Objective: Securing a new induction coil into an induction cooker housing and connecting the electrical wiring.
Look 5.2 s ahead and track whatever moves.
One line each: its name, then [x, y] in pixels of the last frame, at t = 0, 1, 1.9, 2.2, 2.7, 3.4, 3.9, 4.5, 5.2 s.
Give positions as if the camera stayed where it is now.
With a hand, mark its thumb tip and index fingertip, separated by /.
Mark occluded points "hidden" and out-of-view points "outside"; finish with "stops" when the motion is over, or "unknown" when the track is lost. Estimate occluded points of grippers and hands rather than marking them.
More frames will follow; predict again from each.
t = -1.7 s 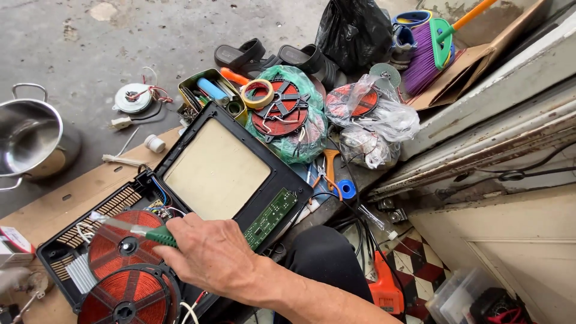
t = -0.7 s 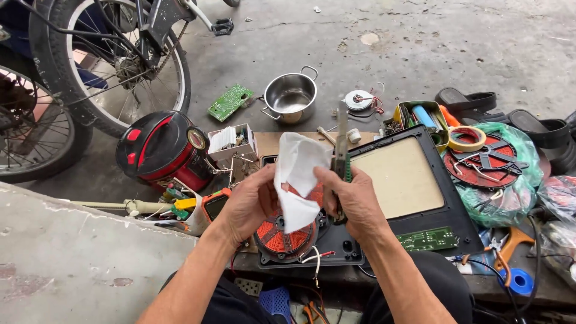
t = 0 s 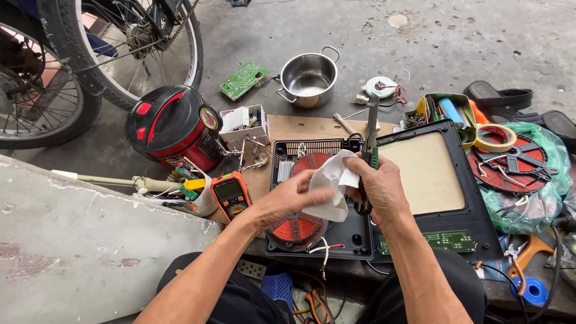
green utility knife: [370, 155] [371, 157] [370, 160] [354, 164] [353, 165] [347, 165] [382, 159] [384, 167] [353, 194]
white tissue: [331, 184] [338, 207] [329, 174] [320, 182] [317, 189] [316, 199] [341, 170] [355, 185] [305, 203]
large torn piece of white tissue: hidden hidden [243, 142] [257, 164] stops
small torn piece of white tissue: hidden hidden hidden hidden hidden hidden [256, 158] [222, 157] [216, 180]
left hand: [331, 192]/[326, 177] [319, 221]/[333, 216] [255, 154]/[233, 138] [332, 182]/[318, 154] [315, 175]/[321, 180] [318, 171]/[317, 170] [244, 143]/[243, 146] [210, 129]/[204, 133] [297, 207]/[299, 204]
right hand: [347, 159]/[353, 160] [355, 155]/[354, 155] [355, 163]/[357, 159] [336, 168]/[338, 165] [328, 166]/[332, 167] [321, 174]/[325, 171] [355, 158]/[356, 160] [356, 163]/[362, 165] [328, 198]/[338, 191]

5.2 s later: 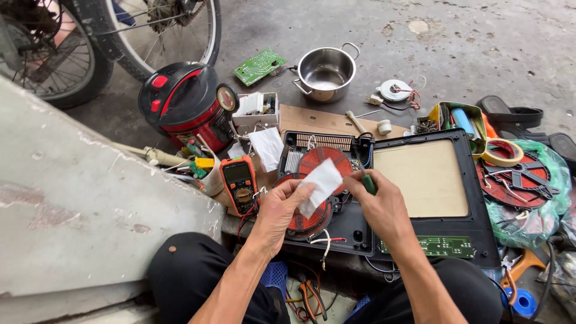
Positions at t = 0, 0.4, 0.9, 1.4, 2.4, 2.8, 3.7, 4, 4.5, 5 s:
green utility knife: [367, 182] [330, 218] [333, 232] [316, 236] [335, 246] [334, 265] [330, 251] [324, 253] [324, 257] [348, 262]
white tissue: [320, 185] [305, 207] [308, 207] [306, 208] [293, 202] [317, 216] [311, 223] [307, 229] [307, 234] [302, 218]
left hand: [311, 187]/[312, 186] [296, 206]/[308, 196] [305, 222]/[312, 208] [303, 211]/[309, 208] [288, 200]/[292, 196] [300, 221]/[312, 211] [305, 234]/[313, 218] [309, 234]/[316, 228] [315, 232]/[315, 236] [302, 215]/[309, 223]
right hand: [343, 182]/[351, 179] [323, 226]/[332, 210] [316, 235]/[324, 221] [307, 240]/[320, 226] [326, 249]/[329, 246] [338, 234]/[322, 238] [317, 251]/[322, 243] [312, 255]/[321, 246] [317, 259]/[327, 247] [337, 266]/[337, 261]

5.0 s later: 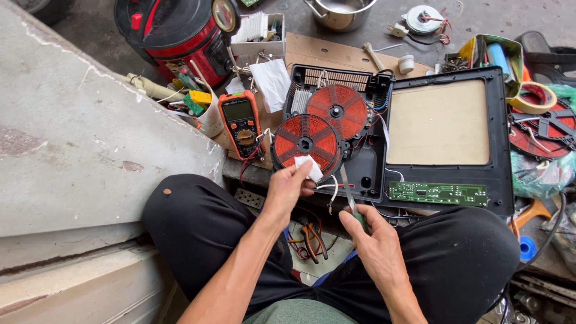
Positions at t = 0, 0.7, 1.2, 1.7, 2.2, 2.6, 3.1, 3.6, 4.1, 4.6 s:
green utility knife: [356, 214] [328, 220] [329, 227] [358, 249] [441, 222] [496, 222] [480, 222] [453, 202] [363, 220] [372, 206]
white tissue: [308, 167] [307, 181] [304, 181] [295, 161] [360, 198] [371, 240] [348, 100] [309, 39] hidden hidden
white coil lead wire: [336, 189] [336, 189] [336, 189] [336, 189] [336, 189] [336, 189] [336, 189] [336, 189] [336, 189] [342, 178]
left hand: [309, 165]/[315, 173] [310, 189]/[321, 186] [306, 187]/[315, 182] [300, 169]/[307, 162] [358, 204]/[356, 200] [368, 240]/[378, 234] [344, 104]/[340, 94] [307, 47]/[303, 36] [316, 192]/[316, 189] [344, 202]/[352, 197]
right hand: [344, 217]/[343, 213] [330, 200]/[315, 205] [330, 208]/[316, 216] [359, 230]/[343, 227] [440, 209]/[432, 201] [506, 208]/[487, 201] [500, 205]/[469, 200] [458, 191]/[440, 191] [348, 210]/[345, 214] [355, 201]/[356, 200]

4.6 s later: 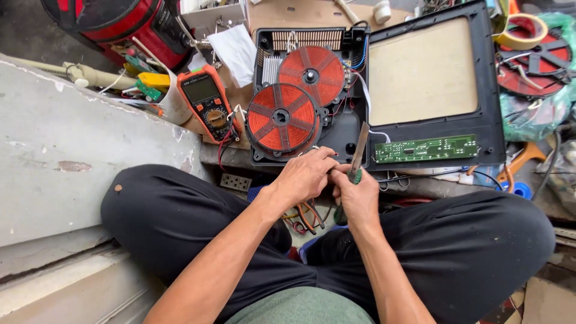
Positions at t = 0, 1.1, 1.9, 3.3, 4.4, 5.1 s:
green utility knife: [353, 175] [355, 132] [352, 133] [359, 138] [362, 135] [365, 142]
white coil lead wire: [320, 150] [328, 140] [327, 143] [334, 144] [334, 145] [337, 149]
left hand: [324, 175]/[332, 169] [328, 134]/[332, 139] [327, 136]/[331, 140] [332, 139]/[335, 143] [331, 139]/[336, 142] [337, 151]/[337, 154]
right hand: [334, 173]/[336, 171] [338, 128]/[340, 135] [336, 127]/[338, 137] [343, 131]/[343, 138] [344, 131]/[343, 134] [346, 139]/[347, 144]

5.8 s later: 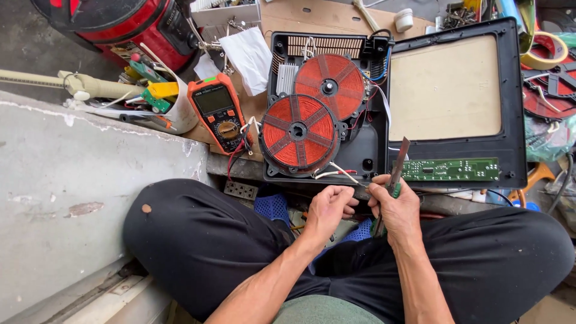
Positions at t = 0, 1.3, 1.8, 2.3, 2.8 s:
green utility knife: [392, 187] [381, 199] [383, 196] [388, 193] [391, 173]
white coil lead wire: [347, 175] [341, 176] [343, 175] [348, 175] [364, 171]
left hand: [352, 191]/[353, 193] [352, 185]/[349, 180] [354, 184]/[350, 179] [358, 178]/[358, 176] [362, 171]/[359, 175]
right hand: [373, 187]/[376, 183] [362, 192]/[364, 189] [366, 190]/[368, 186] [370, 188]/[373, 181] [372, 171]/[375, 165]

